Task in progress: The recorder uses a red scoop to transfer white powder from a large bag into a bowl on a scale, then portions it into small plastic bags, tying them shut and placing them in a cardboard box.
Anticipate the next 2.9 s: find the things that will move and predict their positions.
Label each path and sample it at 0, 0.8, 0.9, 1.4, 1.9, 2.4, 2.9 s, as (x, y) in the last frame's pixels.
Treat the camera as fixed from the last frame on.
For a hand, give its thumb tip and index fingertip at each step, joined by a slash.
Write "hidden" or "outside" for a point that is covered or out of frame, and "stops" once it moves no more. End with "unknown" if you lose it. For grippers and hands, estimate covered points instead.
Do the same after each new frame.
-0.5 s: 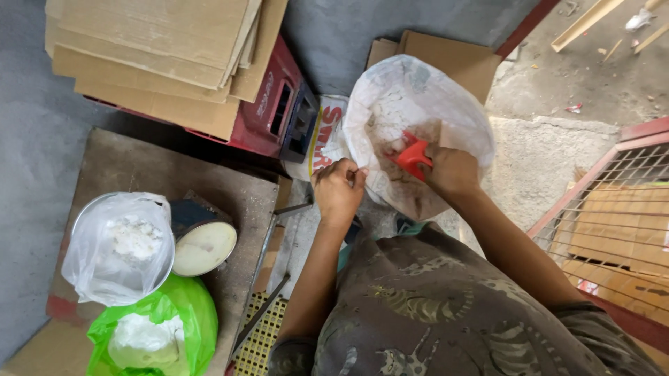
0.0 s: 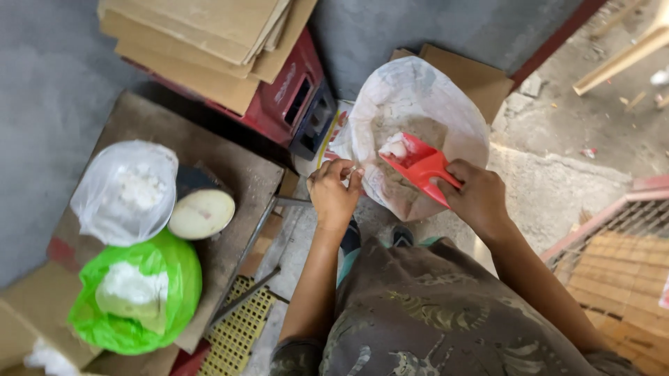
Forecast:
red plastic scoop: (420, 165) (324, 216) (295, 224) (200, 229) (121, 230) (101, 237) (168, 186)
left hand: (361, 172)/(352, 169) (266, 248)/(261, 246) (238, 259)/(234, 258) (133, 286)/(124, 284) (144, 263)/(112, 254) (134, 261)/(102, 255) (130, 264)/(86, 258)
right hand: (436, 181)/(448, 173) (347, 226)/(354, 217) (318, 232)/(325, 224) (223, 237)/(236, 227) (140, 233)/(129, 217) (119, 230)/(117, 228) (182, 184)/(190, 177)

